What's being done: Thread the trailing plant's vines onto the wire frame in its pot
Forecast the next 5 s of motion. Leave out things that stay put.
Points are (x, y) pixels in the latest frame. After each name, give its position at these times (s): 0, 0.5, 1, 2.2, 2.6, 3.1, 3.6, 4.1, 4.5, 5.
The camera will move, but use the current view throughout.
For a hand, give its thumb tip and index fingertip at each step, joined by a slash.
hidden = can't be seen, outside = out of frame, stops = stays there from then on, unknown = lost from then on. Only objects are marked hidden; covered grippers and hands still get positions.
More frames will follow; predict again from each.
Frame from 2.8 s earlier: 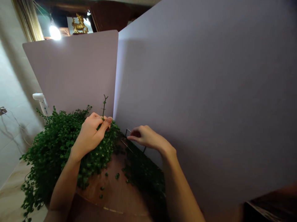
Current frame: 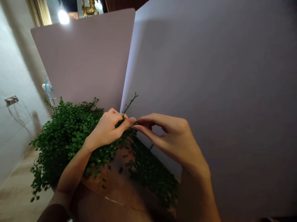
green vine sprig with round leaves: (124, 120) (128, 123) (131, 126) (135, 127) (134, 126) (135, 127) (116, 124) (117, 120) (121, 121) (120, 120)
left hand: (136, 122)/(128, 130) (138, 129)/(136, 121) (141, 131)/(135, 134) (138, 136)/(133, 137) (137, 134)/(134, 134) (137, 134)/(130, 135) (116, 129)/(112, 131) (120, 121)/(116, 123) (124, 123)/(120, 124) (125, 120)/(122, 122)
right hand: (137, 127)/(136, 126) (142, 122)/(142, 122) (151, 113)/(152, 115) (162, 104)/(163, 107) (163, 104)/(163, 107) (173, 100)/(172, 104) unknown

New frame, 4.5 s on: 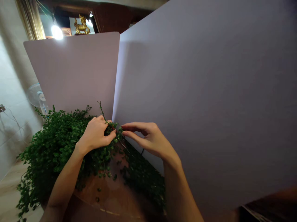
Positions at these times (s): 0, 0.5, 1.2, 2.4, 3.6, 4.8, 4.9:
green vine sprig with round leaves: (112, 128) (111, 127) (119, 129) (114, 129) (123, 131) (124, 126) (124, 126)
left hand: (115, 131)/(111, 132) (115, 128)/(113, 129) (118, 131)/(114, 136) (117, 128)/(113, 132) (124, 135)/(124, 137) (116, 127)/(127, 124) (121, 127)/(126, 125)
right hand: (124, 131)/(120, 128) (128, 126)/(125, 127) (130, 122)/(126, 123) (125, 135)/(124, 132) (133, 116)/(136, 116) (130, 119)/(133, 118) (131, 119)/(134, 117)

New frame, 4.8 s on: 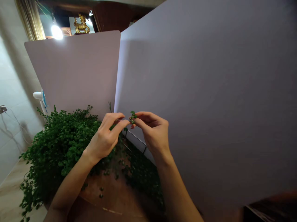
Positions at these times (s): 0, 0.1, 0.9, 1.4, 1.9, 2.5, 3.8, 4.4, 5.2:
green vine sprig with round leaves: (126, 126) (126, 126) (123, 127) (120, 125) (125, 132) (124, 131) (119, 135) (125, 141) (124, 135)
left hand: (118, 126)/(129, 123) (123, 127)/(128, 124) (122, 130)/(118, 136) (121, 127)/(118, 134) (122, 138)/(125, 140) (125, 135)/(117, 140) (120, 140)/(115, 145) (122, 147)/(121, 150) (118, 137)/(114, 141)
right hand: (132, 118)/(135, 117) (133, 118)/(137, 117) (148, 111)/(148, 113) (144, 130)/(146, 135) (137, 125)/(127, 119) (137, 123)/(132, 121) (138, 138)/(143, 141) (131, 132)/(127, 130) (142, 125)/(141, 124)

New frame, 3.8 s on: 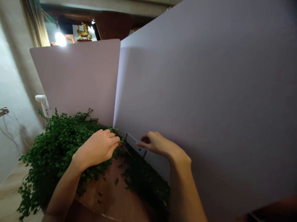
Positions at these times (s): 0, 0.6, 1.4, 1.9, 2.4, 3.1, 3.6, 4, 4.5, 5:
green vine sprig with round leaves: (118, 138) (124, 144) (123, 138) (124, 138) (121, 137) (120, 137) (120, 139) (124, 142) (125, 140) (122, 136)
left hand: (119, 143)/(114, 148) (121, 150)/(120, 153) (117, 140)/(114, 144) (119, 140)/(114, 144) (121, 145)/(114, 151) (119, 142)/(115, 146) (120, 145)/(116, 148) (121, 143)/(115, 149) (122, 143)/(115, 147) (121, 139)/(114, 145)
right hand: (137, 141)/(142, 144) (130, 135)/(126, 133) (141, 129)/(140, 127) (144, 126)/(144, 125) (141, 122)/(138, 123) (131, 131)/(125, 131) (131, 134)/(122, 133) (135, 133)/(132, 132) (141, 129)/(138, 130) (136, 124)/(135, 125)

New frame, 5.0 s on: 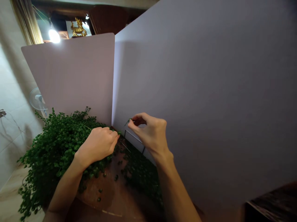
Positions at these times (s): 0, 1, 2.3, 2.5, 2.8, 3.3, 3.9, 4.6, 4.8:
green vine sprig with round leaves: (119, 133) (110, 132) (119, 132) (119, 134) (119, 133) (122, 134) (119, 138) (116, 130) (115, 131)
left hand: (118, 137)/(112, 143) (107, 136)/(104, 144) (117, 135)/(113, 143) (120, 137)/(113, 144) (119, 136)/(117, 139) (119, 135)/(116, 140) (119, 138)/(113, 148) (116, 128)/(116, 131) (116, 131)/(117, 132)
right hand: (133, 121)/(132, 122) (143, 122)/(145, 123) (129, 125)/(129, 128) (144, 123)/(143, 122) (133, 139)/(133, 136) (125, 135)/(124, 136) (137, 126)/(136, 127) (118, 132)/(116, 130) (119, 133)/(118, 130)

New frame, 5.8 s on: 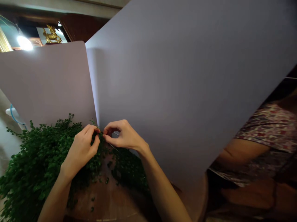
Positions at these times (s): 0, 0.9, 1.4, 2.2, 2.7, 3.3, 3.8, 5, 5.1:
green vine sprig with round leaves: (100, 135) (99, 131) (98, 134) (96, 132) (101, 131) (103, 128) (102, 131) (92, 132) (94, 131)
left hand: (97, 135)/(100, 135) (93, 131)/(96, 129) (94, 133)/(96, 133) (86, 128)/(81, 128) (99, 135)/(100, 122) (98, 145)/(99, 133) (99, 136)/(94, 139) (88, 142)/(86, 147) (90, 140)/(88, 145)
right hand: (106, 137)/(105, 138) (107, 129)/(108, 133) (110, 129)/(109, 132) (113, 127)/(112, 129) (115, 122)/(115, 123) (122, 116)/(121, 117) (121, 119)/(120, 120) (125, 126)/(126, 129) (122, 130)/(126, 135)

